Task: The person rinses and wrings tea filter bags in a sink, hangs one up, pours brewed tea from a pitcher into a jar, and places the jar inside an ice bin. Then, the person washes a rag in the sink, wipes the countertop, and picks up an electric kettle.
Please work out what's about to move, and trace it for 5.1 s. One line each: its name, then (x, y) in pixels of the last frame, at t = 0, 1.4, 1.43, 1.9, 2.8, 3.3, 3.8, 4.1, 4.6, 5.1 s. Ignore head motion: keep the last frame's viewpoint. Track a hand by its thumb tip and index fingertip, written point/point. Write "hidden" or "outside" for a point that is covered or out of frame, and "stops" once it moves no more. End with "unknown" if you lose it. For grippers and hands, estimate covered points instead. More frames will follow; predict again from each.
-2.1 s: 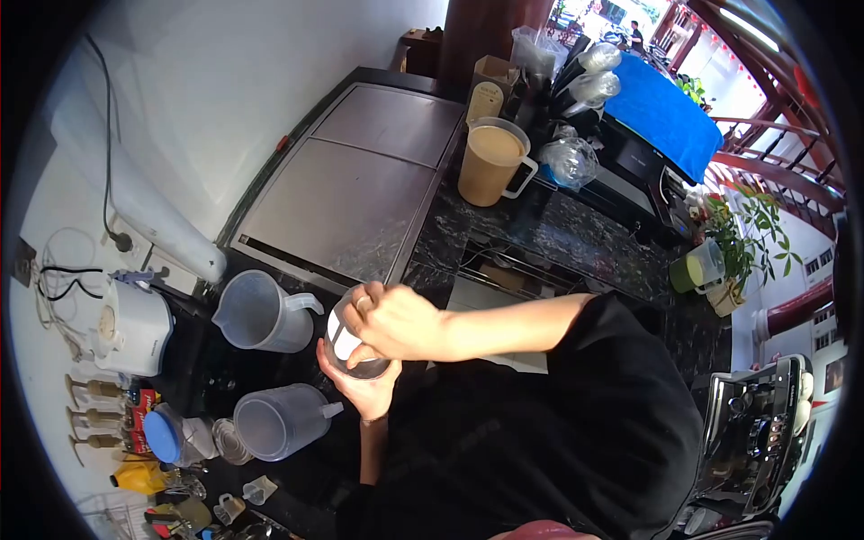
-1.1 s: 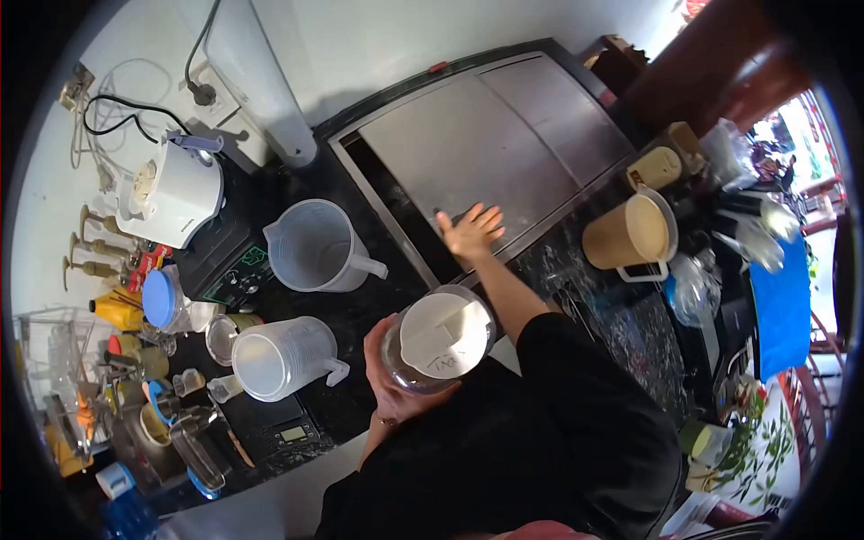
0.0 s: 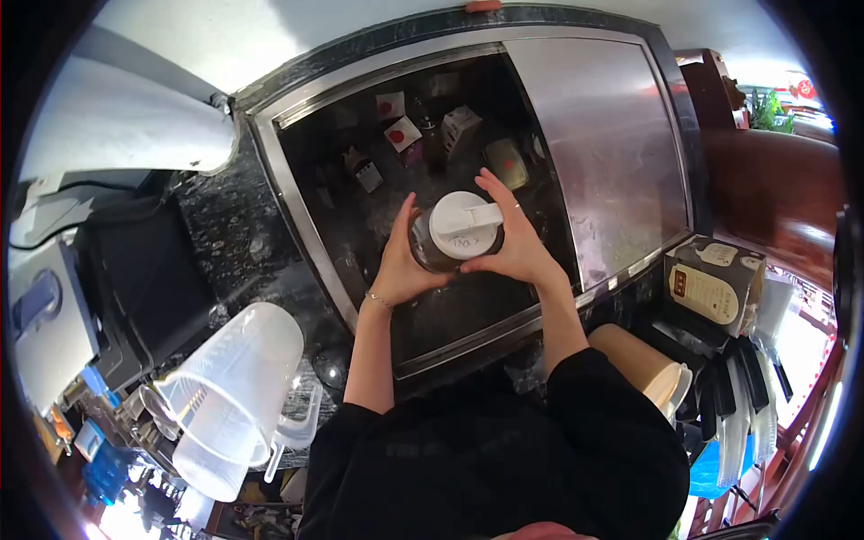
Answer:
tea jar with white lid: (456, 232) (539, 207) (540, 205) (518, 202) (556, 212) hidden hidden hidden hidden hidden
sliding steel ice bin lid: (602, 155) (602, 155) (602, 155) (602, 155) (607, 144) (515, 176) (413, 234) (400, 245) (400, 245) hidden
clear plastic measuring pitcher: (243, 367) (243, 367) (243, 367) (243, 367) (243, 367) (233, 380) (462, 291) (560, 228) (546, 218) (546, 218)
left hand: (447, 274)/(415, 198) (397, 339)/(392, 311) (398, 339)/(393, 312) (402, 336)/(399, 312) (346, 394)/(328, 388) (327, 402)/(302, 403) (476, 384)/(465, 384) (536, 312)/(535, 293) outside (224, 533)/(222, 530)
right hand: (469, 262)/(472, 189) (556, 192)/(570, 203) (560, 191)/(573, 201) (535, 185)/(544, 190) (673, 176)/(682, 186) (630, 210)/(638, 216) (595, 239)/(594, 232) (617, 250)/(618, 231) outside (157, 534)/(150, 526)

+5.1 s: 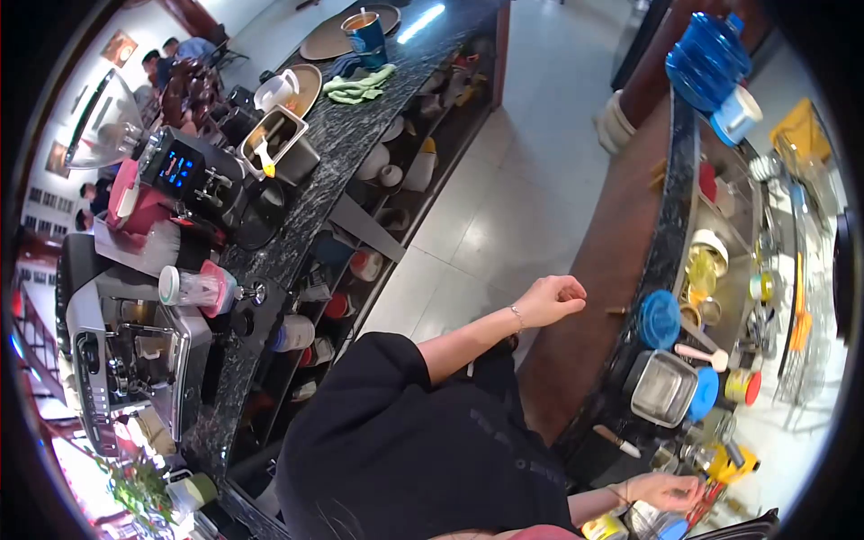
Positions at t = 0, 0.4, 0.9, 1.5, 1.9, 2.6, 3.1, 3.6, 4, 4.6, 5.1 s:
dark blue rag: (346, 65) (346, 65) (348, 81) outside (740, 188) (735, 301) (740, 298) (723, 305) (723, 308) (745, 299) (732, 307)
left hand: (576, 304)/(578, 298) (388, 104)/(386, 102) (345, 66)/(340, 66) outside (732, 165)/(736, 182) (740, 317)/(737, 319) (733, 303)/(728, 312) (719, 313)/(716, 317) (719, 312)/(718, 317) (744, 300)/(742, 302) (735, 312)/(725, 319)
right hand: (694, 485)/(701, 476) (723, 203)/(725, 195) (551, 75)/(558, 66) (667, 198)/(677, 199) (761, 326)/(766, 336) (736, 328)/(736, 332) (744, 302)/(740, 300) (723, 303)/(716, 306) (719, 321)/(719, 320) (737, 314)/(736, 314) (730, 320)/(728, 321)

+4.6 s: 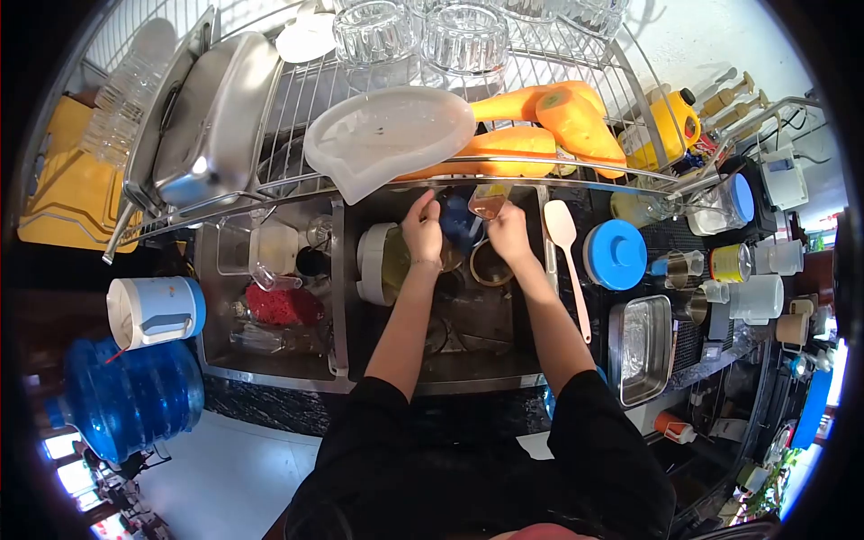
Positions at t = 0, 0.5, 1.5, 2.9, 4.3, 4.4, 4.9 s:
dark blue rag: (459, 220) (478, 238) (457, 290) (437, 308) (419, 332) (446, 341) (697, 472)
left hand: (446, 203)/(444, 197) (465, 206)/(479, 217) (439, 271)/(462, 273) (510, 363)/(495, 344) (473, 359)/(468, 356) (484, 387)/(482, 385) (682, 463)/(682, 459)
right hand: (478, 213)/(475, 211) (486, 217)/(485, 217) (451, 287)/(461, 262) (427, 317)/(423, 324) (426, 316)/(433, 319) (455, 331)/(460, 334) (720, 470)/(719, 464)

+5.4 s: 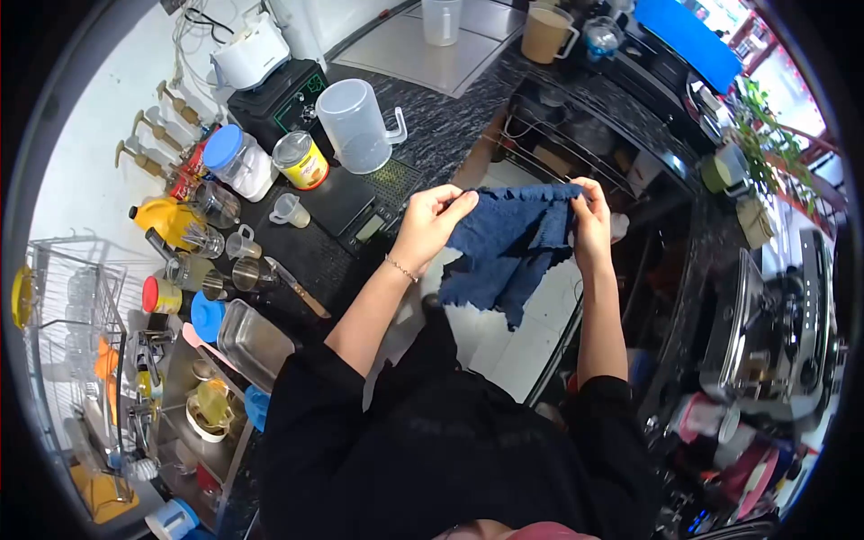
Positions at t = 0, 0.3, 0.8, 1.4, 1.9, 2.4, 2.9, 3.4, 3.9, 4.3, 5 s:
clear plastic measuring pitcher: (355, 126) (355, 126) (355, 126) (350, 130) (358, 143) (313, 238) (296, 241) (289, 240) (294, 234) stops
dark blue rag: (508, 247) (479, 72) (435, 98) (368, 85) (370, 112) (364, 109) (379, 117) (460, 76) (406, 57) (446, 53) (510, 68)
left hand: (469, 200)/(471, 208) (449, 94)/(446, 102) (422, 95)/(406, 76) (375, 94)/(307, 103) (386, 105)/(301, 114) (320, 197)/(244, 218) (285, 210)/(243, 238) (283, 201)/(241, 235) (300, 197)/(260, 226) (375, 122)/(351, 101) (531, 197)/(524, 166)
right hand: (573, 189)/(566, 186) (540, 77)/(529, 73) (410, 116)/(425, 92) (368, 107)/(354, 96) (375, 140)/(361, 125) (367, 132)/(357, 119) (378, 140)/(366, 127) (464, 90)/(456, 76) (394, 60)/(389, 48) (420, 45)/(418, 38) (572, 160)/(575, 151)

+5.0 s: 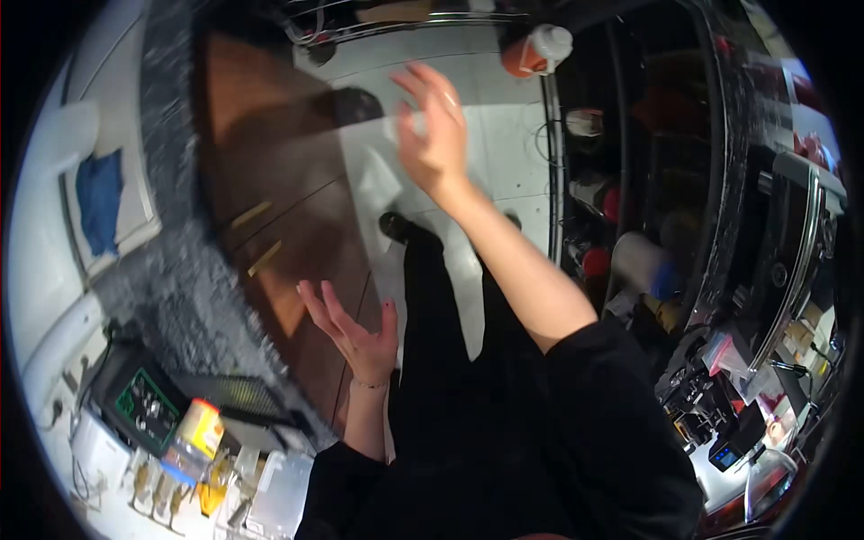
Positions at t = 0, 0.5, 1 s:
left hand: (385, 302)/(325, 287) (514, 182)/(509, 176) (553, 141)/(551, 139)
right hand: (408, 116)/(398, 86) (593, 149)/(603, 153) (587, 156)/(586, 155)

